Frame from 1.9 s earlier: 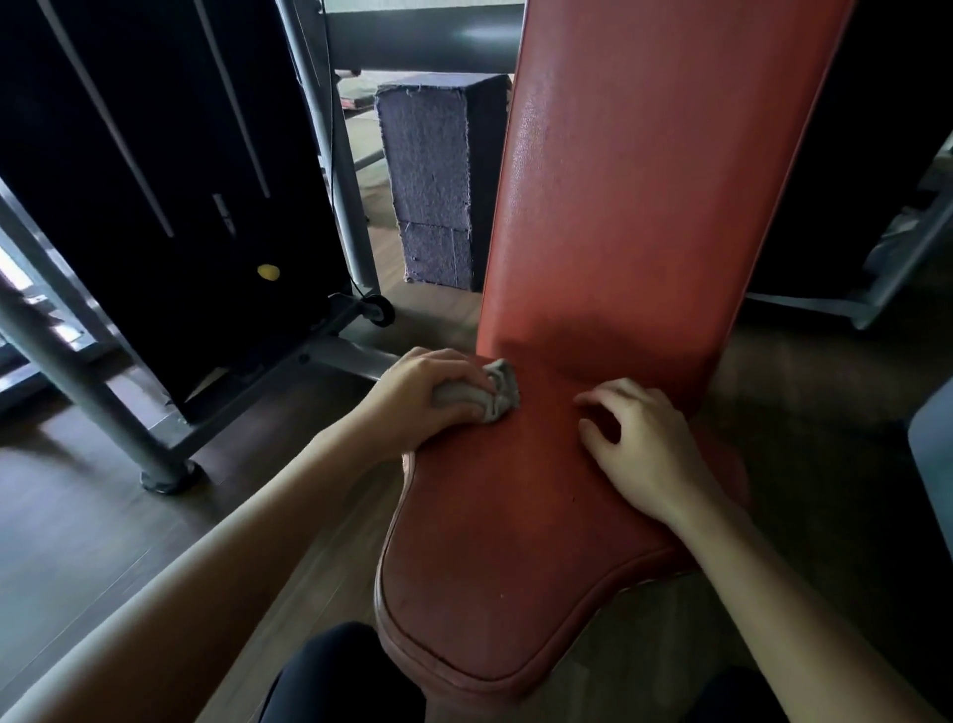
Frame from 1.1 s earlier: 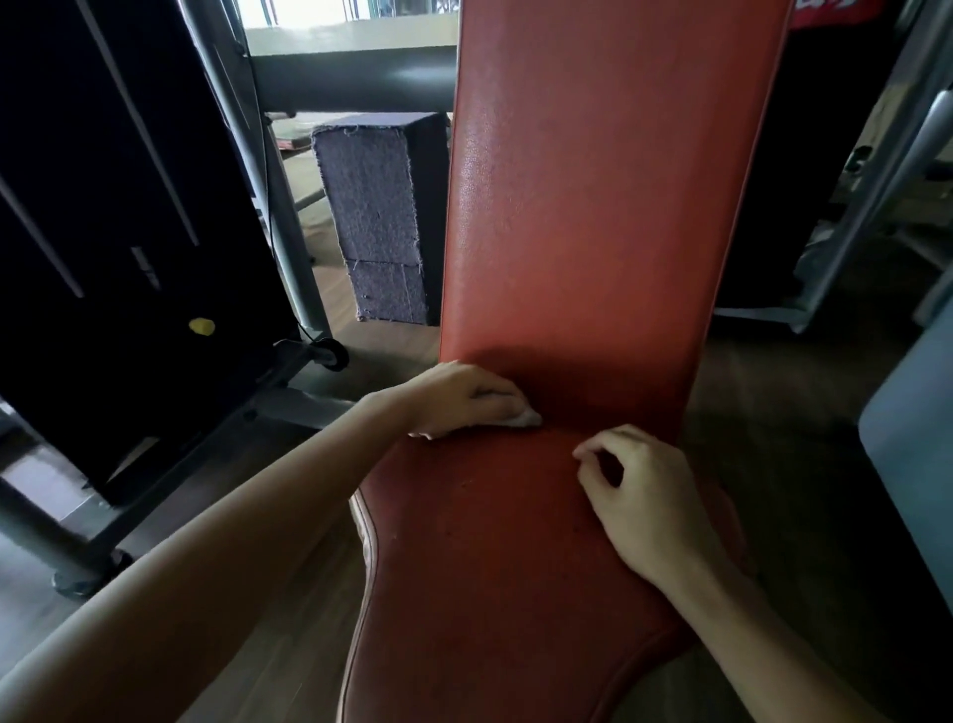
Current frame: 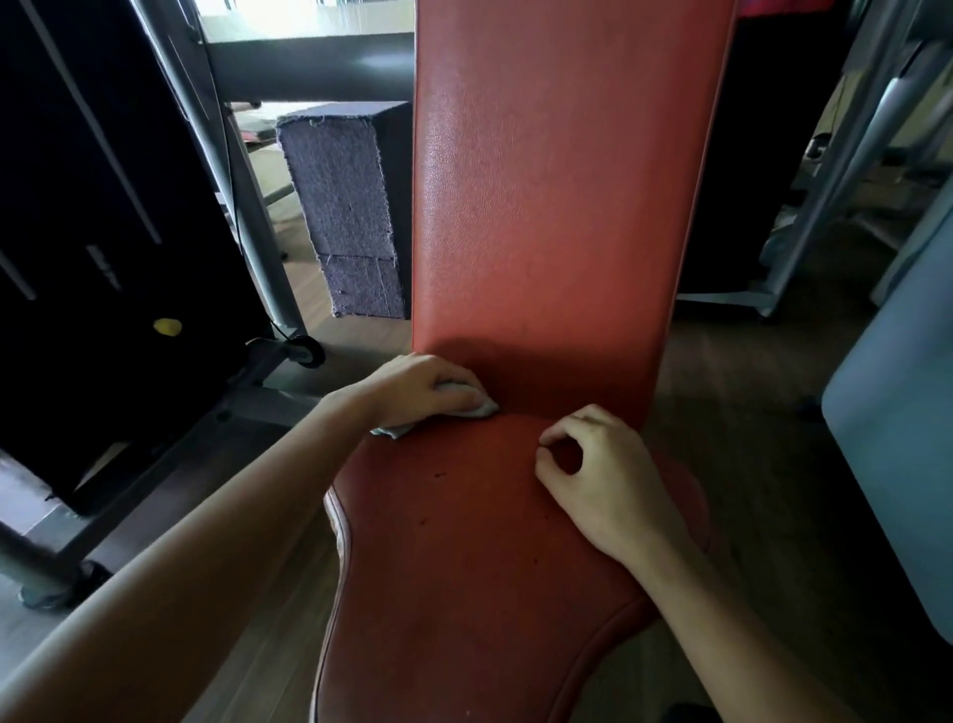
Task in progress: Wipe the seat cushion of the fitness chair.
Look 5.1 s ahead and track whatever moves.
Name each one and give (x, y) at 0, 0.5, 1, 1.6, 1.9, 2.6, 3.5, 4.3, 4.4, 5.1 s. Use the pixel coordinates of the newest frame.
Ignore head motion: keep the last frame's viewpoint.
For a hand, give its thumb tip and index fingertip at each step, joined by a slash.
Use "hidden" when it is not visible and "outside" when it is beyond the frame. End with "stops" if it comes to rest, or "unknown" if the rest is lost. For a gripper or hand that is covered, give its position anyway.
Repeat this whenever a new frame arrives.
gray cleaning cloth: (454, 402) (468, 404) (465, 423) (454, 458) (455, 452) (440, 440) (435, 442) (418, 457) (387, 474) (310, 644)
left hand: (483, 398)/(496, 399) (497, 396)/(500, 405) (486, 434)/(501, 408) (474, 472)/(485, 434) (473, 466)/(481, 427) (467, 451)/(482, 422) (463, 448)/(473, 416) (438, 479)/(449, 442) (406, 500)/(420, 462) (316, 685)/(312, 645)
right hand: (536, 447)/(538, 441) (538, 447)/(538, 443) (552, 445)/(542, 450) (541, 456)/(532, 447) (525, 463)/(514, 439) (518, 474)/(506, 444) (489, 532)/(494, 495) (480, 564)/(463, 542) (480, 566)/(459, 546) (490, 572)/(456, 559)

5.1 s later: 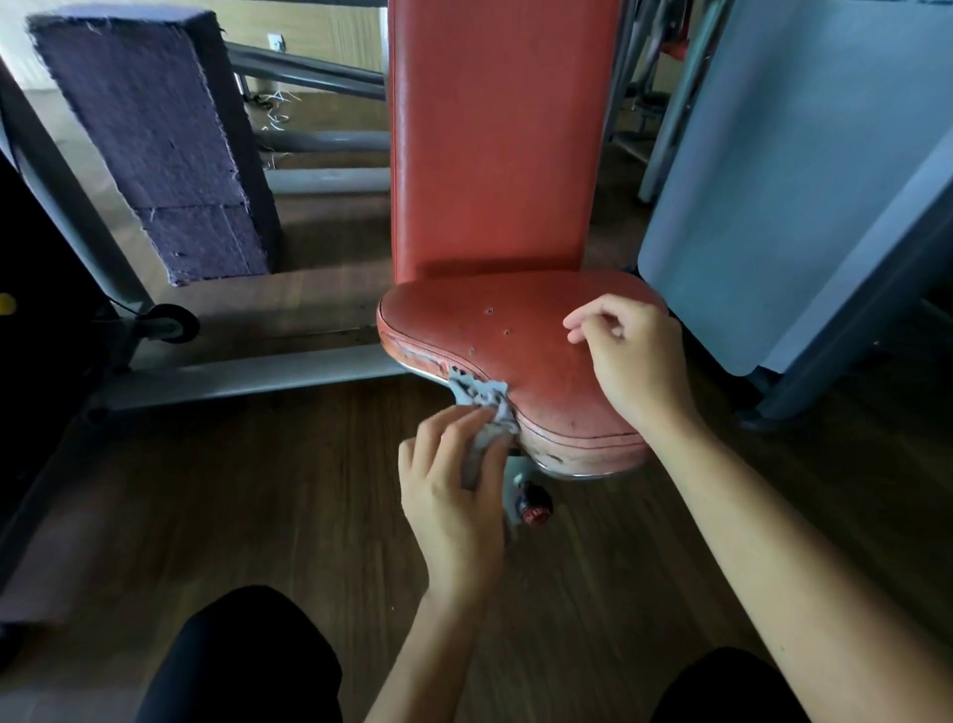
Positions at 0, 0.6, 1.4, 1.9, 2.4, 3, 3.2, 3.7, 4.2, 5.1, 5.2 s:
gray cleaning cloth: (484, 417) (522, 439) (487, 425) (496, 441) (482, 423) (463, 412) (449, 401) (481, 426) (439, 388) (452, 410) (460, 415)
left hand: (502, 438)/(486, 417) (551, 468)/(541, 451) (510, 441)/(500, 432) (517, 450)/(508, 436) (501, 427)/(487, 397) (484, 411)/(473, 398) (472, 400)/(460, 386) (503, 423)/(500, 411) (451, 376)/(445, 366) (473, 397)/(466, 386) (478, 403)/(469, 390)
right hand: (595, 317)/(566, 324) (576, 319)/(556, 327) (568, 324)/(549, 330) (557, 325)/(539, 331) (555, 326)/(538, 330) (527, 333)/(503, 324) (509, 327)/(487, 314) stops

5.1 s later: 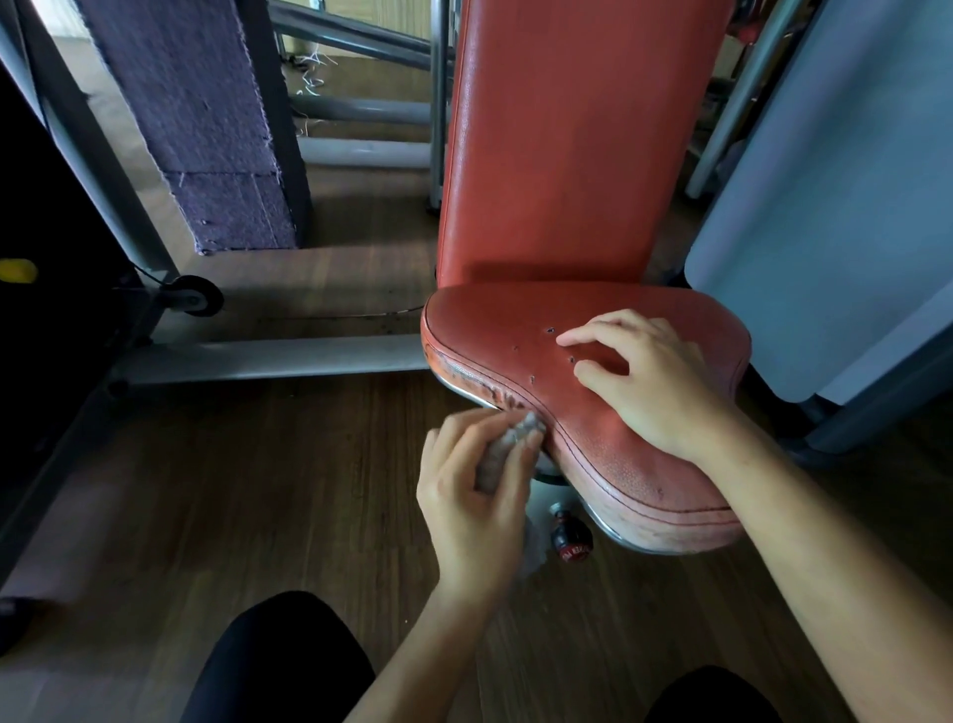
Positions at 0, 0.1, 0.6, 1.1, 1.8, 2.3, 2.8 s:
gray cleaning cloth: (508, 452) (516, 457) (475, 410) (448, 392) (433, 396) (451, 412) (410, 374)
left hand: (533, 438)/(525, 425) (537, 444)/(528, 428) (496, 399)/(487, 387) (462, 376)/(462, 365) (451, 380)/(453, 374) (472, 396)/(463, 385) (431, 360)/(430, 353)
right hand: (577, 356)/(557, 339) (575, 357)/(556, 338) (576, 357)/(556, 339) (542, 334)/(546, 334) (535, 337)/(515, 324) (536, 338)/(517, 326) (524, 341)/(490, 327)

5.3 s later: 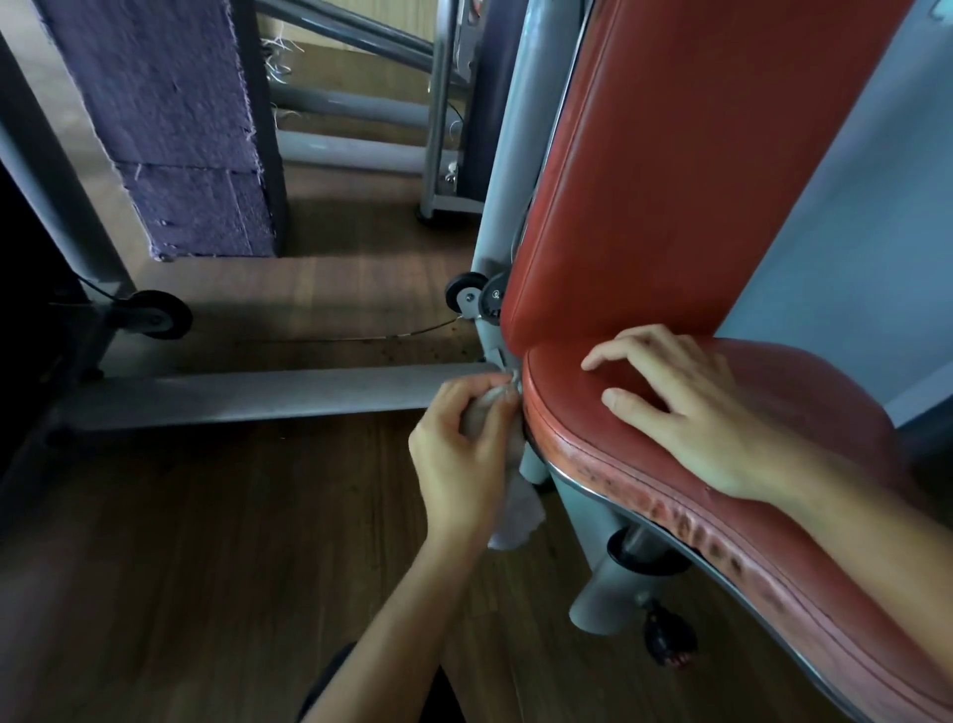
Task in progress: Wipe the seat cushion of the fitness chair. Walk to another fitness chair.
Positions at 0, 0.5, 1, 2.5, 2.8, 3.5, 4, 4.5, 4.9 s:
gray cleaning cloth: (502, 455) (505, 472) (500, 428) (770, 451) (753, 466) (813, 476) hidden hidden hidden
left hand: (507, 396)/(512, 389) (516, 412)/(520, 400) (510, 363)/(517, 354) (731, 369)/(737, 373) (632, 374)/(647, 367) (699, 377)/(674, 385) unknown

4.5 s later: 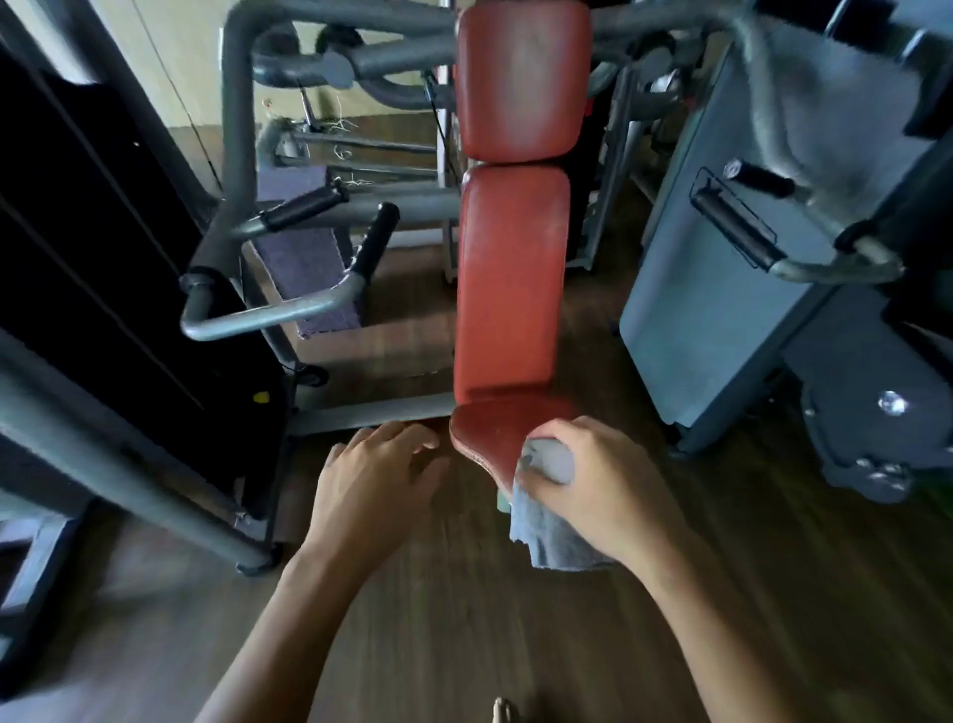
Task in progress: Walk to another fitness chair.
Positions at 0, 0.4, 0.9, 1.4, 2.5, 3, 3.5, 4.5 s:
gray cleaning cloth: (551, 510) (261, 715) outside outside outside (43, 107) (110, 69) (144, 16)
left hand: (444, 450)/(438, 434) (33, 702)/(43, 663) outside outside outside outside/(4, 89) (72, 61)/(75, 63) (114, 10)/(115, 15)
right hand: (518, 466)/(527, 441) (181, 679)/(216, 621) outside outside outside (22, 87)/(36, 85) (90, 53)/(102, 50) (129, 7)/(133, 5)

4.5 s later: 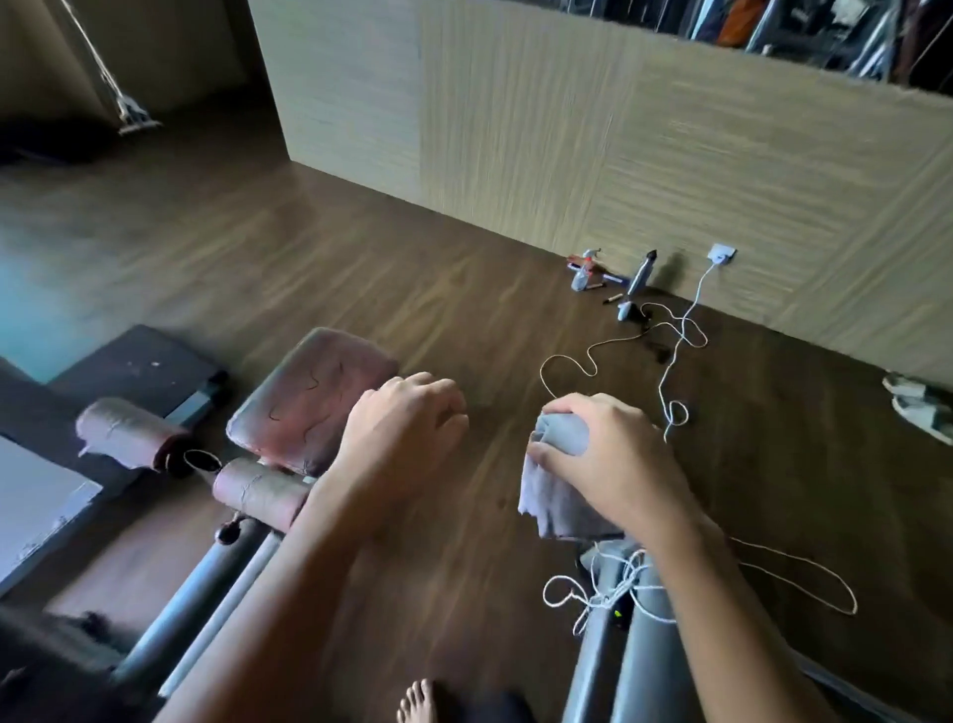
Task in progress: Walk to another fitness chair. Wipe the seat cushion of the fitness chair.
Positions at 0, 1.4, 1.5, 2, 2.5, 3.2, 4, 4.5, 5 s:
gray cleaning cloth: (558, 480) (287, 157) (272, 169) (286, 234) (341, 333) (342, 363) (334, 358) (333, 358) (328, 353)
left hand: (464, 413)/(460, 412) (238, 191)/(231, 202) (232, 201)/(225, 214) (306, 278)/(306, 283) (357, 379)/(353, 390) (363, 389)/(356, 400) stops
right hand: (527, 446)/(541, 416) (268, 159)/(246, 158) (255, 172)/(231, 174) (294, 238)/(268, 250) (346, 335)/(336, 347) (337, 370)/(333, 379) (326, 366)/(324, 372) (332, 367)/(332, 375) (334, 363)/(336, 369)

